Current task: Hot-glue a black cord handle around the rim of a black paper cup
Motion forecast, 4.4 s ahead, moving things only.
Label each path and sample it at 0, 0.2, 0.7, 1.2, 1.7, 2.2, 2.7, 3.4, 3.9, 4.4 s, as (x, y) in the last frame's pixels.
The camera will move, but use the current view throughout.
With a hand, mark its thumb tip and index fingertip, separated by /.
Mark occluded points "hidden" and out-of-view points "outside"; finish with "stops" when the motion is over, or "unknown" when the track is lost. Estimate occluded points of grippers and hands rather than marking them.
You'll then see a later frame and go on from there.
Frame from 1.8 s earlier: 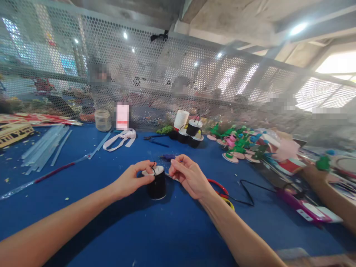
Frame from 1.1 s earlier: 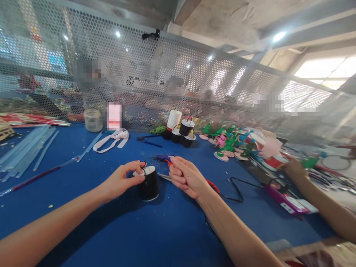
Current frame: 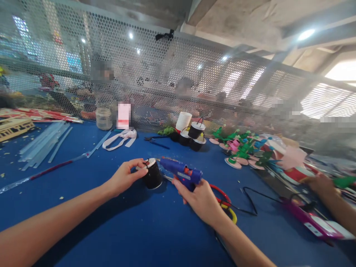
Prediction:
blue hot glue gun: (181, 172) (178, 179) (176, 182) (178, 181) (180, 179) (177, 180) (181, 178) (180, 178) (178, 181) (181, 176)
right hand: (173, 181)/(174, 185) (171, 185)/(174, 189) (169, 188)/(171, 190) (172, 185)/(175, 190) (173, 185)/(174, 189) (172, 187)/(175, 192) (174, 185)/(176, 188) (174, 184)/(175, 188) (173, 187)/(174, 192) (174, 183)/(175, 186)

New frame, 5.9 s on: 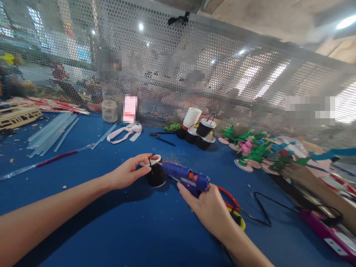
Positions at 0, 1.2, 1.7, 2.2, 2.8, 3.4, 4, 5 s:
black paper cup: (156, 172) (153, 167) (154, 172) (156, 186) (155, 192) (148, 191) (149, 188) (149, 187)
blue hot glue gun: (187, 178) (179, 155) (181, 157) stops
left hand: (151, 167)/(147, 171) (146, 172)/(147, 176) (148, 171)/(149, 174) (154, 174)/(149, 179) (154, 174)/(150, 179) (151, 179)/(147, 176) (154, 175)/(153, 174) (156, 182)/(155, 179)
right hand: (178, 185)/(181, 191) (179, 155)/(184, 162) (158, 154)/(157, 160) (172, 167)/(172, 170) (170, 172)/(171, 175) (165, 179)/(172, 185) (167, 179)/(173, 187) (166, 177)/(172, 184)

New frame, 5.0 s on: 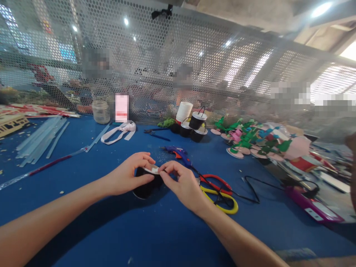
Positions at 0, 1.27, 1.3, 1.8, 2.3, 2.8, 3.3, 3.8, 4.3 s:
black paper cup: (147, 183) (142, 184) (141, 184) (133, 189) (134, 189) (148, 183) (152, 178) stops
blue hot glue gun: (179, 154) (179, 154) (179, 154) (179, 154) (179, 154) (177, 153) (180, 147) (186, 163) (179, 176)
black cord: hidden (152, 157) (151, 157) (148, 146) (144, 130) (141, 137) (143, 139) stops
left hand: (153, 178)/(152, 175) (148, 172)/(143, 176) (148, 171)/(143, 175) (142, 171)/(134, 174) (142, 172)/(134, 175) (151, 172)/(145, 175) (150, 171)/(145, 174) (145, 164)/(141, 167) (147, 168)/(143, 171)
right hand: (162, 172)/(168, 178) (159, 153)/(162, 154) (158, 152)/(161, 152) (153, 127)/(148, 129) (144, 108)/(144, 105) (175, 145)/(179, 149) (185, 154)/(187, 146) (178, 174)/(177, 176) (171, 183)/(171, 185)

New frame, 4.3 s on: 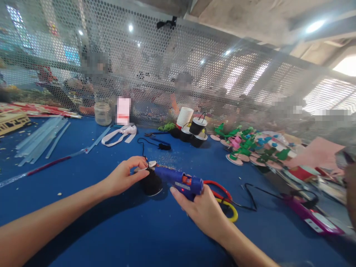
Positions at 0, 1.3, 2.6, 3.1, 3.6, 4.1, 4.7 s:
blue hot glue gun: (180, 181) (180, 180) (182, 179) (185, 177) (188, 172) (187, 173) (187, 175)
right hand: (172, 188)/(172, 190) (172, 189)/(176, 192) (172, 187)/(177, 191) (175, 184)/(179, 190) (178, 179)/(186, 191) (179, 181)/(184, 191) (178, 183)/(183, 190)

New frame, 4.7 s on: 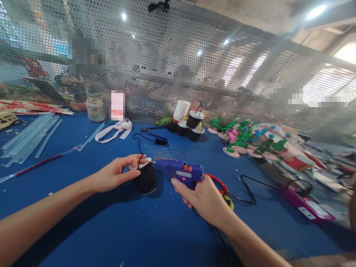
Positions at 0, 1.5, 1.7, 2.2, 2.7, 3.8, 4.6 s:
black paper cup: (146, 177) (144, 178) (144, 178) (144, 177) (142, 176) (144, 187) (144, 188)
blue hot glue gun: (180, 171) (180, 174) (180, 171) (179, 166) (176, 146) (176, 154) (176, 154)
black cord: (140, 136) (138, 136) (138, 136) (139, 135) (136, 135) (133, 144) (136, 144)
right hand: (171, 179)/(177, 186) (170, 183)/(175, 191) (171, 178)/(178, 189) (171, 172)/(177, 184) (175, 152)/(177, 157) (155, 164)/(160, 170) (158, 168)/(164, 173)

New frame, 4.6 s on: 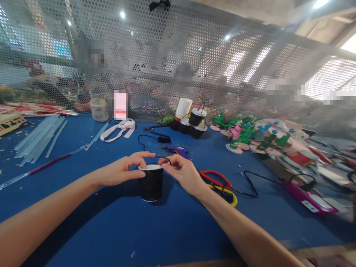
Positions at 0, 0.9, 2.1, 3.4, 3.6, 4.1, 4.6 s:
black paper cup: (151, 183) (153, 179) (155, 180) (163, 177) (161, 175) (156, 170) (156, 170)
blue hot glue gun: (179, 151) (179, 151) (179, 151) (180, 151) (182, 138) (187, 165) (183, 170)
left hand: (145, 173)/(143, 176) (148, 164)/(150, 163) (160, 170)/(155, 172) (155, 170)/(153, 171) (155, 167)/(152, 168) (149, 162)/(147, 163) (150, 162)/(146, 164)
right hand: (163, 165)/(170, 169) (164, 167)/(170, 172) (163, 164)/(166, 169) (183, 158)/(183, 157) (185, 151)/(186, 143) (178, 172)/(180, 178) (176, 177)/(177, 179)

